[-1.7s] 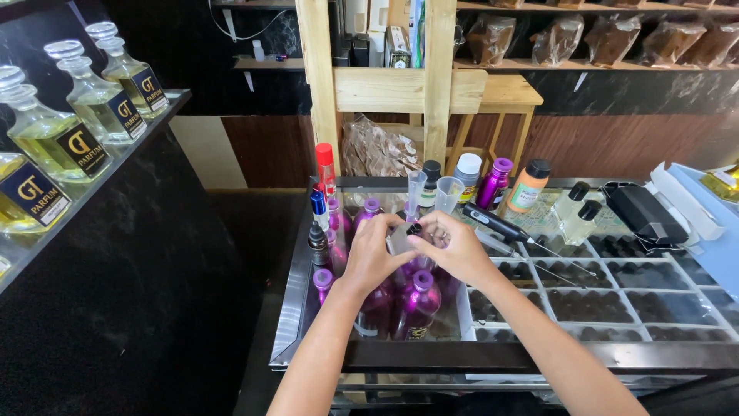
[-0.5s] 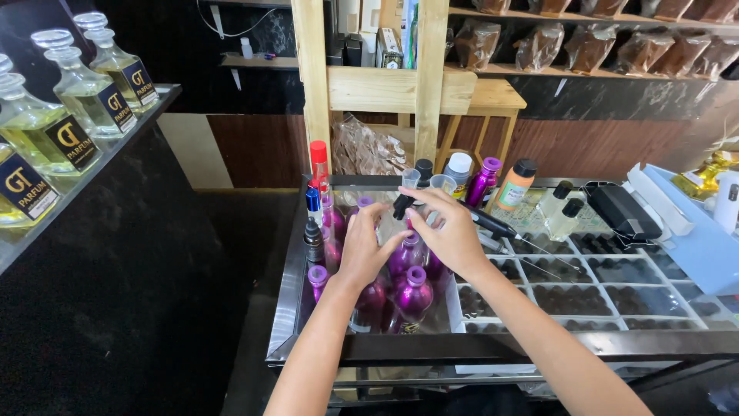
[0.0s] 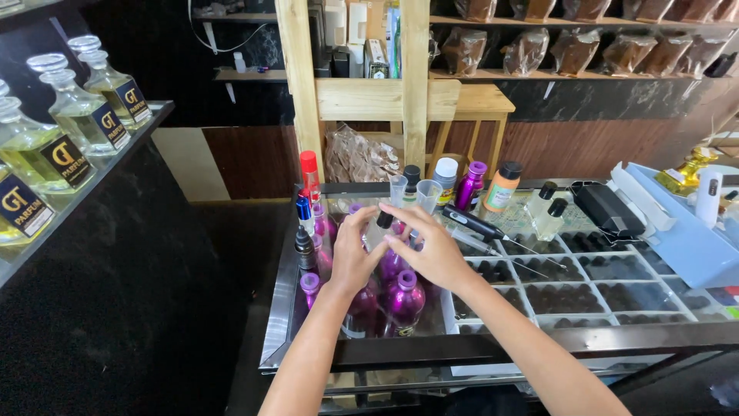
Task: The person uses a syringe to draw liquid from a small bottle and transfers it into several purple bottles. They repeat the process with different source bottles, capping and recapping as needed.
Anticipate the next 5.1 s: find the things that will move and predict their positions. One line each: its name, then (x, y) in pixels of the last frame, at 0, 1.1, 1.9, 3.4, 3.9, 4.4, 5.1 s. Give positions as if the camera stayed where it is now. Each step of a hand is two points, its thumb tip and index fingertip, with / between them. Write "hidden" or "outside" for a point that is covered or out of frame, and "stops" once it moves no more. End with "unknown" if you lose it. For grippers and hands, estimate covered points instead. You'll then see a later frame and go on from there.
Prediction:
small clear glass perfume bottle: (378, 232) (579, 226) (575, 230) (561, 219) stops
narrow black perfume cap: (385, 218) (591, 218) (584, 217) (572, 205) stops
large clear plastic measuring cup: (427, 198) (427, 198) (427, 198) (392, 216) (336, 239) (331, 245) (331, 245)
small clear plastic measuring cup: (397, 191) (397, 191) (397, 191) (397, 191) (397, 191) (400, 186) (328, 200)
left hand: (394, 238)/(374, 211) (432, 267)/(429, 240) (439, 270)/(438, 253) (444, 287)/(424, 282) (449, 288)/(416, 282) (450, 293)/(418, 288) (449, 299)/(419, 290)
right hand: (390, 240)/(382, 208) (556, 233)/(578, 224) (560, 234)/(583, 229) (406, 245)/(387, 236) (358, 264)/(340, 264) (403, 232)/(392, 215) (362, 255)/(337, 256)

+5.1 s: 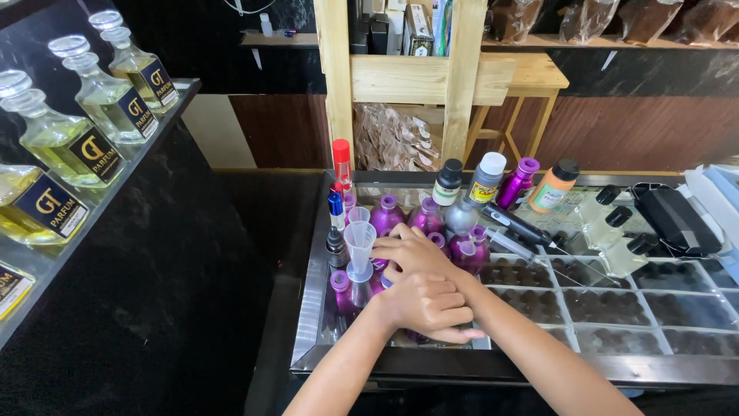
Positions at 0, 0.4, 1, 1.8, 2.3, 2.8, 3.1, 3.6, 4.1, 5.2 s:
small clear plastic measuring cup: (358, 217) (354, 212) (354, 212) (354, 212) (354, 212) (354, 212) (353, 204) (355, 203) (341, 213) (342, 212)
left hand: (483, 333)/(450, 316) (483, 333)/(449, 316) (485, 333)/(453, 316) (484, 329)/(450, 315) (485, 327)/(453, 314) (482, 324)/(454, 313) (481, 321)/(452, 311) stops
right hand: (389, 263)/(363, 262) (375, 266)/(365, 256) (464, 262)/(453, 245) (398, 242)/(375, 242) (389, 244)/(372, 238) (374, 203)/(372, 177) (363, 195)/(366, 195) (369, 192)/(368, 192) (351, 215)/(348, 213) (378, 245)/(378, 239)

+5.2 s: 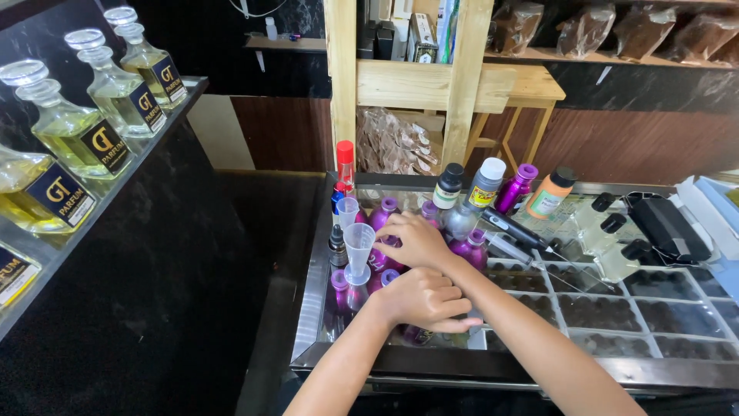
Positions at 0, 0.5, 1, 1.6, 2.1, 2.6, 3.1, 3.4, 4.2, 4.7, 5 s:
small dark bottle with pale label: (447, 192) (447, 192) (447, 192) (438, 218) (440, 242) (446, 249) stops
wide black screw cap: (454, 171) (454, 171) (454, 171) (443, 199) (445, 224) (458, 233) stops
left hand: (478, 319)/(450, 309) (476, 315)/(450, 306) (457, 278)/(441, 276) (441, 251)/(428, 207) (448, 260)/(433, 223) (453, 268)/(439, 228) stops
right hand: (379, 246)/(379, 240) (397, 247)/(397, 240) (450, 217)/(475, 191) (440, 215)/(446, 197) (445, 249)/(452, 223) (449, 241)/(455, 217) (454, 243)/(468, 204) (450, 242)/(469, 211) (453, 240)/(466, 217) (452, 241)/(467, 210) (454, 243)/(468, 208)

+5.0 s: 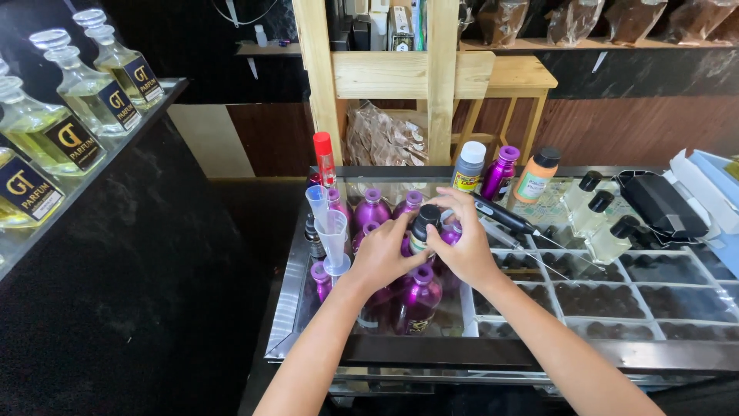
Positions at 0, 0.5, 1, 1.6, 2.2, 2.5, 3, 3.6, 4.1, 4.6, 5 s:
wide black screw cap: (430, 213) (430, 212) (431, 214) (431, 213) (447, 199) hidden hidden hidden hidden (427, 211) (427, 211)
clear syringe with long needle: (500, 235) (500, 235) (500, 235) (500, 235) hidden hidden hidden (486, 211) (508, 190) (523, 188) (483, 205)
right hand: (428, 226)/(439, 189) (430, 224)/(443, 192) (420, 231)/(444, 189) (423, 225)/(440, 193) (443, 210)/(453, 201) (442, 233)/(446, 223) (476, 224)/(473, 208) (485, 195)/(467, 188) (530, 174)/(520, 167) (553, 176)/(546, 169) (509, 184)/(502, 179)

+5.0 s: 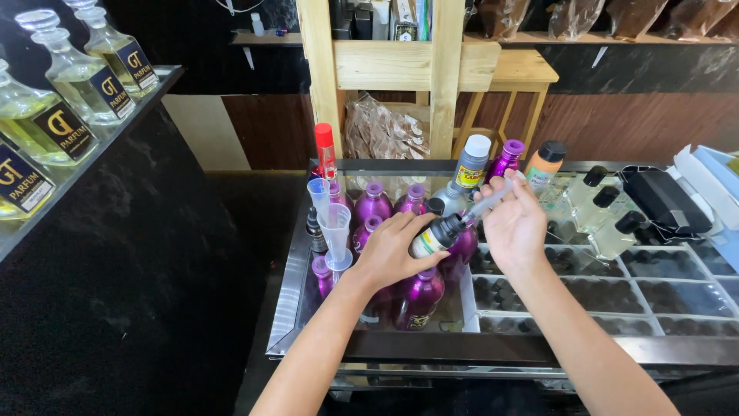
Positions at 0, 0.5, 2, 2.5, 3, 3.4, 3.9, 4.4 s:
small dark bottle with pale label: (435, 238) (447, 248) (450, 253) (443, 244) (430, 226) (423, 224) stops
clear syringe with long needle: (491, 200) (501, 209) (510, 208) (511, 201) (551, 188) (539, 195) (487, 214) hidden
left hand: (445, 255)/(434, 218) (456, 267)/(446, 230) (458, 272)/(451, 233) (456, 263)/(444, 223) (442, 245)/(427, 210) (440, 242)/(418, 209) (438, 242)/(416, 209) (434, 238)/(412, 208)
right hand: (517, 178)/(510, 173) (529, 184)/(517, 184) (556, 181)/(532, 177) (562, 178)/(536, 173) (598, 177)/(586, 173) (559, 171)/(544, 167) (469, 207)/(464, 200) (466, 220)/(469, 214)

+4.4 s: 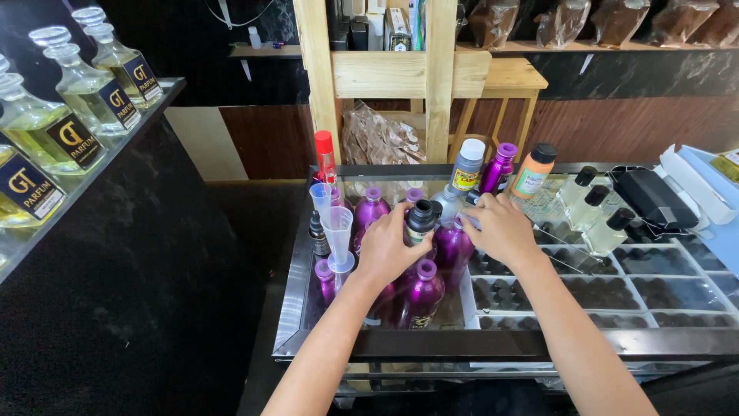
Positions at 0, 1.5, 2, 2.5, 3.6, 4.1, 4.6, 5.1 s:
small dark bottle with pale label: (419, 224) (422, 229) (420, 225) (420, 224) (419, 223) (420, 221) (421, 199) (416, 199)
wide black screw cap: hidden (439, 208) (432, 204) (430, 203) (427, 204) (425, 202) (428, 179) (422, 178)
left hand: (434, 237)/(412, 209) (436, 243)/(424, 206) (435, 241)/(418, 207) (434, 237)/(417, 204) (431, 233)/(416, 203) (429, 239)/(414, 202) (440, 244)/(438, 225) (446, 270)/(436, 257)
right hand: (464, 221)/(466, 215) (440, 214)/(435, 198) (436, 217)/(438, 190) (433, 230)/(443, 199) (430, 231)/(438, 197) (422, 228)/(436, 198) (435, 198)/(459, 180) (381, 243)/(373, 227)

